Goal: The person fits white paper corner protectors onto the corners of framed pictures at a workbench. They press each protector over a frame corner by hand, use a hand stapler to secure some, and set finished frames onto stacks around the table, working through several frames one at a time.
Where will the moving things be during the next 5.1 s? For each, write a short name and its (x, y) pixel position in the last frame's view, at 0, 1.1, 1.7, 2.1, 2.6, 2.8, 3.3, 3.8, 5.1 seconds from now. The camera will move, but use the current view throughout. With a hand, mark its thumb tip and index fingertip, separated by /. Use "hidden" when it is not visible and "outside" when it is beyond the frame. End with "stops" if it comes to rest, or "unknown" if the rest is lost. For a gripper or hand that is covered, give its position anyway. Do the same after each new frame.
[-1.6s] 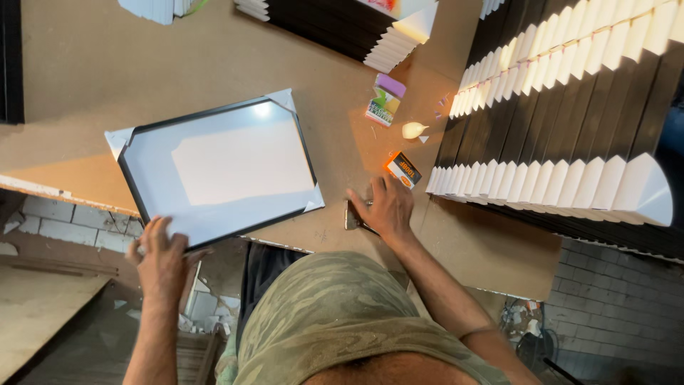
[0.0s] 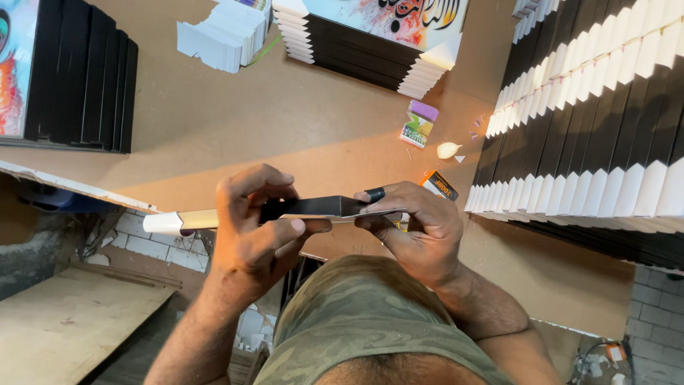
framed picture of two horses: (280, 213) (348, 151) (287, 164) (276, 171) (278, 168) (282, 167) (274, 125) (348, 81) outside
metal staple gun with yellow trim: hidden (435, 227) (402, 243) (374, 227) (374, 228) (400, 233) (428, 239) stops
white paper corner protector: (342, 217) hidden (367, 215) (352, 215) (353, 215) (352, 215) (212, 42) outside outside
left hand: (320, 219)/(302, 211) (358, 209)/(356, 200) (362, 226)/(360, 215) (358, 228)/(354, 217) (360, 230)/(356, 211) (328, 239)/(322, 220) (193, 174)/(185, 160) (251, 81)/(251, 68) (171, 40)/(120, 26)
right hand: (368, 221)/(367, 209) (380, 235)/(394, 217) (404, 255)/(409, 252) (366, 241)/(386, 239) (360, 233)/(384, 237) (384, 242)/(407, 238) (400, 211)/(402, 195) (450, 168)/(437, 151) (420, 153)/(433, 144)

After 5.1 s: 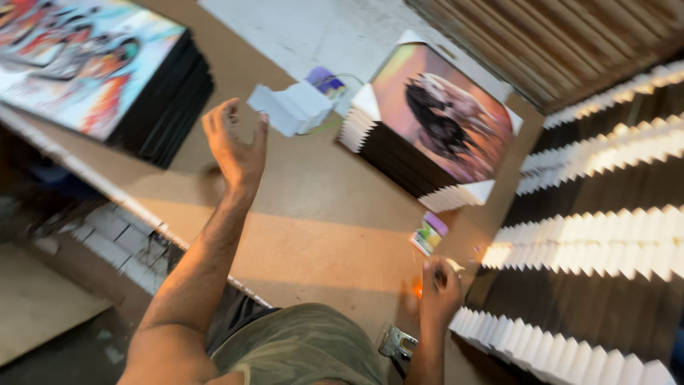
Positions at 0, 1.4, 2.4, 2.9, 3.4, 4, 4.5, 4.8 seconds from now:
framed bold calligraphy picture, pale blue and orange: (75, 59) (303, 260) (267, 249) (293, 228) (293, 220) (283, 230) (281, 241) (292, 231)
white paper corner protector: hidden hidden hidden (399, 268) (377, 266) (365, 272) (370, 263) (354, 282)
left hand: (265, 119)/(234, 99) (210, 251)/(205, 233) (342, 284)/(349, 267) (372, 278)/(384, 258) (370, 261)/(378, 249) (360, 280)/(370, 264) (358, 276)/(367, 262) (352, 294)/(351, 286)
right hand: (428, 266)/(441, 261) outside/(473, 273) (427, 236)/(427, 234) (395, 288)/(399, 282) (369, 271)/(372, 267) (367, 255)/(353, 262) (390, 314)/(408, 306) (383, 361)/(408, 331)

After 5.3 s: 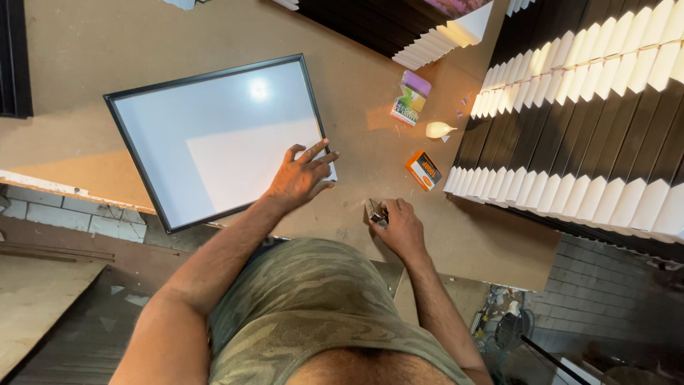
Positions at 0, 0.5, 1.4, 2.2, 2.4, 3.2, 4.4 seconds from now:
framed bold calligraphy picture, pale blue and orange: (219, 141) (217, 141) (222, 139) (269, 220) (259, 216) (272, 212) (269, 186)
metal staple gun with yellow trim: (377, 214) (347, 190) (372, 195) stops
white paper corner protector: (331, 171) (329, 171) (328, 170) (410, 231) (403, 245) hidden (340, 94)
white paper corner protector: hidden hidden hidden hidden (406, 79) (350, 190) (345, 207)
left hand: (335, 185)/(327, 174) (336, 189)/(331, 170) (205, 229)/(188, 217) (259, 224)/(260, 179) (304, 212)/(302, 164) (318, 204)/(310, 201) (340, 225)/(337, 206)
right hand: (372, 223)/(384, 209) (340, 197)/(358, 196) (374, 158)/(397, 152) (410, 99)/(410, 100) (430, 96)/(432, 95) (370, 195)/(386, 184) outside

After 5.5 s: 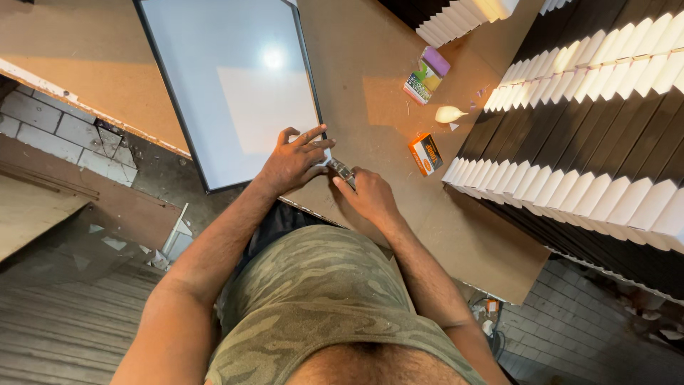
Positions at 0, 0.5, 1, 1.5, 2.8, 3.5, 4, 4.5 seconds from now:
framed bold calligraphy picture, pale blue and orange: (233, 86) (230, 86) (233, 85) (306, 178) (300, 201) (252, 130) (232, 117) (231, 117)
metal staple gun with yellow trim: (343, 172) (345, 175) (396, 181) (396, 181) hidden (392, 185) (369, 191) (352, 184)
white paper corner protector: hidden outside outside hidden hidden (152, 61) (129, 61) (127, 60)
white paper corner protector: (325, 156) (326, 154) (325, 160) (440, 167) hidden (337, 57) (317, 47) (317, 46)
white paper corner protector: hidden hidden hidden (442, 51) (381, 219) (349, 168) (336, 159) (334, 161)
left hand: (330, 174)/(324, 159) (324, 174)/(321, 155) (204, 192)/(209, 183) (237, 203)/(260, 162) (364, 237)/(366, 198) (350, 184)/(347, 171) (337, 176)/(332, 165) (336, 176)/(331, 165)
right hand: (336, 180)/(354, 184) (333, 176)/(355, 183) (405, 94)/(430, 76) (462, 65)/(461, 64) (378, 191)/(370, 198) (365, 203)/(379, 177) (358, 193)/(373, 196) (333, 182)/(353, 187)

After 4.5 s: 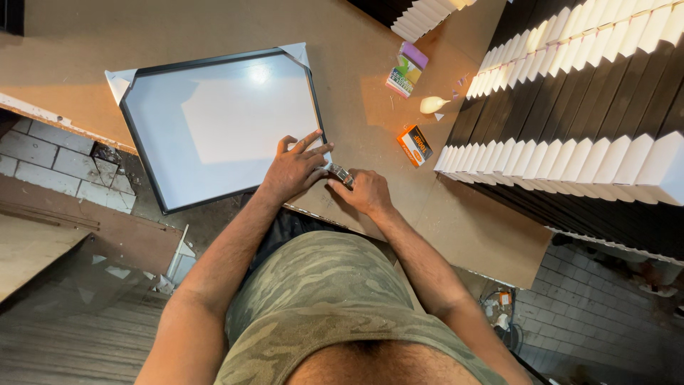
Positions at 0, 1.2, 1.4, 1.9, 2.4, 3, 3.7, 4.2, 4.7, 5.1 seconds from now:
framed bold calligraphy picture, pale blue and orange: (222, 128) (248, 150) (252, 114) (256, 109) (248, 154) (227, 104) (220, 97) (216, 97) (235, 80) outside
metal staple gun with yellow trim: (342, 175) (389, 182) (389, 182) (389, 182) (377, 183) (368, 183) (350, 181) (328, 173) (369, 176) (385, 177)
white paper corner protector: (119, 82) (39, 185) (41, 140) (65, 121) (86, 133) (27, 163) (206, 194) (202, 194) (180, 133) (146, 38)
white paper corner protector: (297, 52) hidden hidden hidden hidden hidden (131, 22) (126, 21) outside (412, 125)
white paper corner protector: (326, 160) (405, 117) (393, 118) hidden hidden (371, 62) (264, 8) (265, 9) outside outside
white paper corner protector: hidden (428, 49) (427, 17) (345, 100) (345, 155) (278, 119) (318, 157) (312, 158) (330, 139) outside
left hand: (329, 175)/(323, 165) (213, 169)/(201, 122) (281, 124)/(266, 56) (333, 114)/(302, 45) (325, 179)/(310, 147) (281, 148)/(271, 115) (317, 174)/(310, 165) (317, 173)/(309, 163) (227, 182)/(224, 169) outside
right hand: (327, 181)/(347, 184) (425, 56)/(426, 53) (439, 71)/(439, 67) (370, 123)/(385, 107) (339, 142)/(343, 140) (369, 157)/(383, 149) (345, 190)/(360, 191) (317, 178)/(336, 181) (367, 171)/(379, 167) (424, 116)/(408, 90)

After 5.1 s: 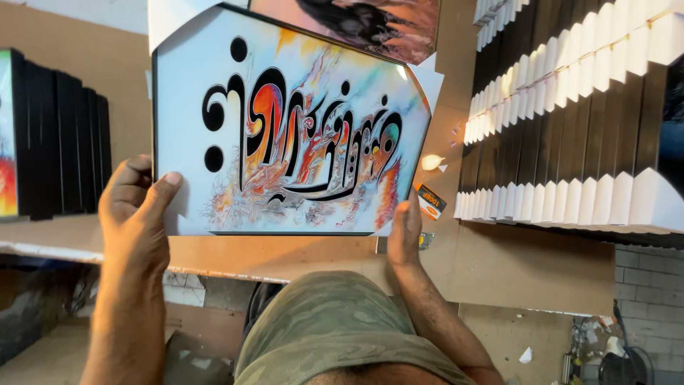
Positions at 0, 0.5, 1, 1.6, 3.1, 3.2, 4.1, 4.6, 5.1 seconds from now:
framed bold calligraphy picture, pale blue and orange: (294, 128) outside outside (349, 22) stops
framed swirling calligraphy picture with green and yellow edge: (7, 134) hidden hidden outside (281, 224) (288, 227) (237, 231) (225, 242) (205, 248)
white paper corner protector: (184, 219) (229, 112) (262, 33) (251, 26) stops
white paper corner protector: (387, 227) (426, 74) (431, 68) (422, 63) stops
white paper corner protector: (427, 80) outside outside outside outside outside hidden hidden hidden
white paper corner protector: (176, 16) outside outside outside hidden hidden hidden hidden hidden
left hand: (171, 172)/(162, 160) outside (259, 51)/(241, 53) (2, 185)/outside (216, 263)/(198, 250) (223, 264)/(201, 254) (191, 289)/(172, 272) (276, 239)/(261, 224) (322, 225)/(317, 213)
right hand: (405, 203)/(392, 177) (447, 42)/(451, 68) (417, 88)/(429, 80) (375, 212)/(384, 203) (338, 250)/(338, 204) (335, 257)/(337, 214) (375, 241)/(370, 223) (392, 159)/(400, 152) (390, 151)/(390, 153)

